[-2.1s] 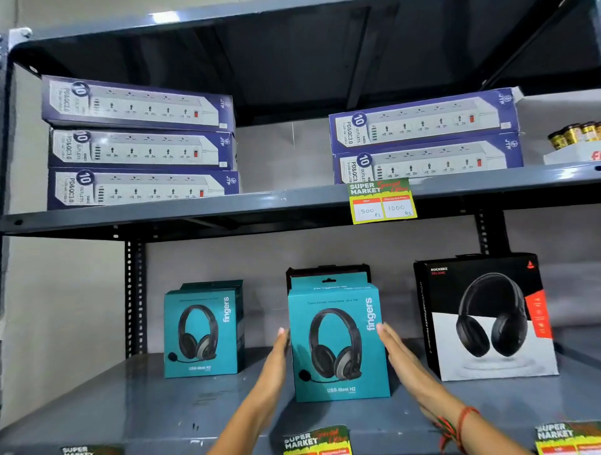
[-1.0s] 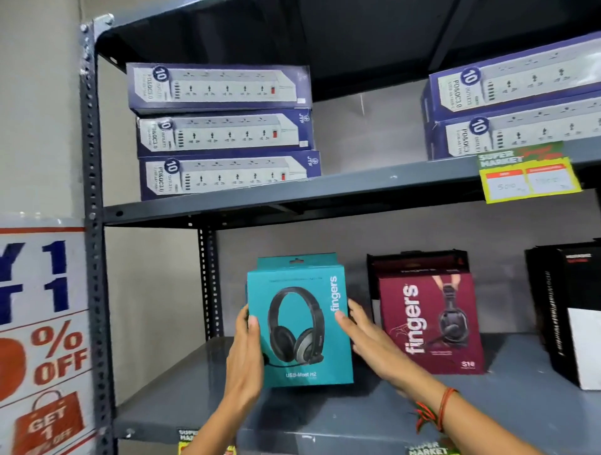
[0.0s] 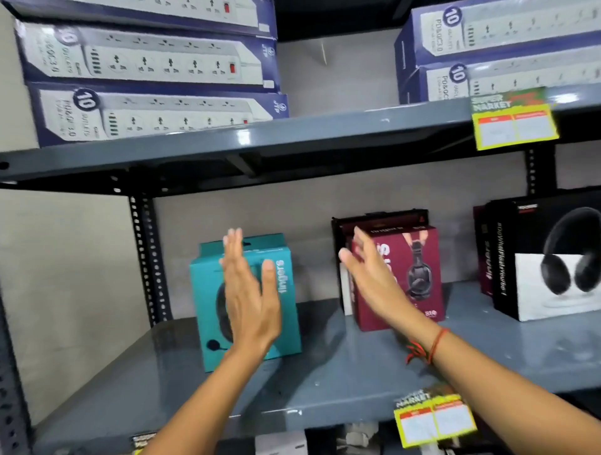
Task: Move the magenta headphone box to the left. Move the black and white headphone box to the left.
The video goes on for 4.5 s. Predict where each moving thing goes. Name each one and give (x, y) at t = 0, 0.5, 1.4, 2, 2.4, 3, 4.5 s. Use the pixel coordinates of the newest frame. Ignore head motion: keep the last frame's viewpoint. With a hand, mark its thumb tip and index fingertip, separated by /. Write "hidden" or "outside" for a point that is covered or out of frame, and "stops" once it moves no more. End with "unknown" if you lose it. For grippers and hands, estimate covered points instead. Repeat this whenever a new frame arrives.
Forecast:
magenta headphone box: (402, 277) (399, 284) (335, 306) (297, 316) stops
black and white headphone box: (554, 255) (554, 255) (554, 255) (554, 255) (554, 255) (589, 253) (416, 265)
left hand: (271, 259)/(244, 230) (362, 260)/(372, 261) (289, 284)/(284, 299) (295, 269)/(245, 240) (502, 207)/(470, 194) (525, 249)/(499, 257) (354, 250)/(357, 265)
right hand: (345, 246)/(362, 222) (448, 247)/(439, 251) (385, 270)/(368, 273) (385, 261)/(387, 241) (599, 218)/outside outside (469, 240)/(446, 243)

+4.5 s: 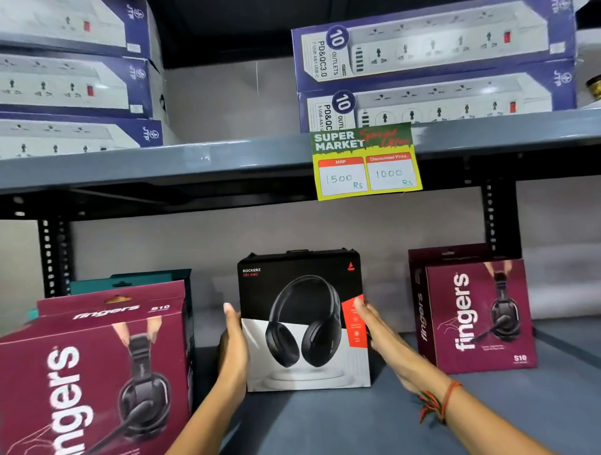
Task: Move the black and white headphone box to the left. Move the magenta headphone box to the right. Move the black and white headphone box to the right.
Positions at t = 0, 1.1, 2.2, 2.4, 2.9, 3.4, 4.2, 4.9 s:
magenta headphone box: (99, 385) (101, 405) (503, 327) (528, 340) (508, 333) (505, 334) (505, 336) (521, 339)
left hand: (227, 299)/(256, 311) outside/(48, 368) (429, 294)/(430, 307) (460, 303)/(458, 312) (471, 312)/(428, 303) (508, 340)/(409, 309) (510, 368)/(460, 335) (424, 314)/(332, 268)
right hand: (356, 297)/(356, 292) (153, 345)/(190, 320) outside/(546, 268) outside/(565, 282) (586, 285)/(537, 285) (562, 313)/(524, 296) (558, 364)/(516, 326) (569, 283)/(599, 226)

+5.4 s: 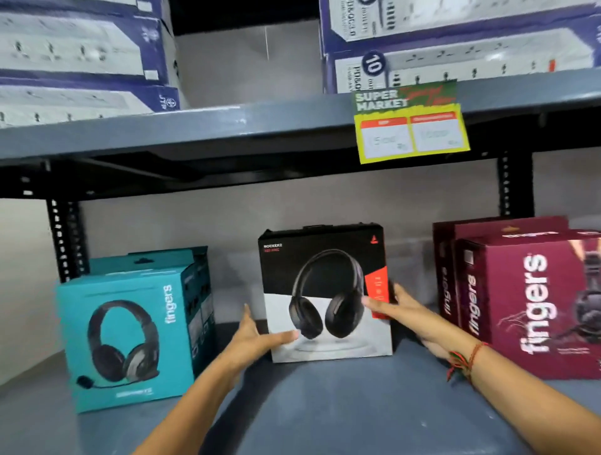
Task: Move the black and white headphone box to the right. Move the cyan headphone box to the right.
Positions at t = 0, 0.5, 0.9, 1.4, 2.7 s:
cyan headphone box: (130, 338) (130, 338) (130, 338) (130, 338) (145, 329)
left hand: (301, 332)/(251, 303) (303, 332)/(290, 310) (303, 337)/(289, 311) (304, 350)/(282, 304) (96, 376)/(126, 344)
right hand: (361, 304)/(373, 282) (348, 314)/(349, 295) (353, 316)/(355, 296) (358, 322)/(393, 274) (141, 360)/(174, 314)

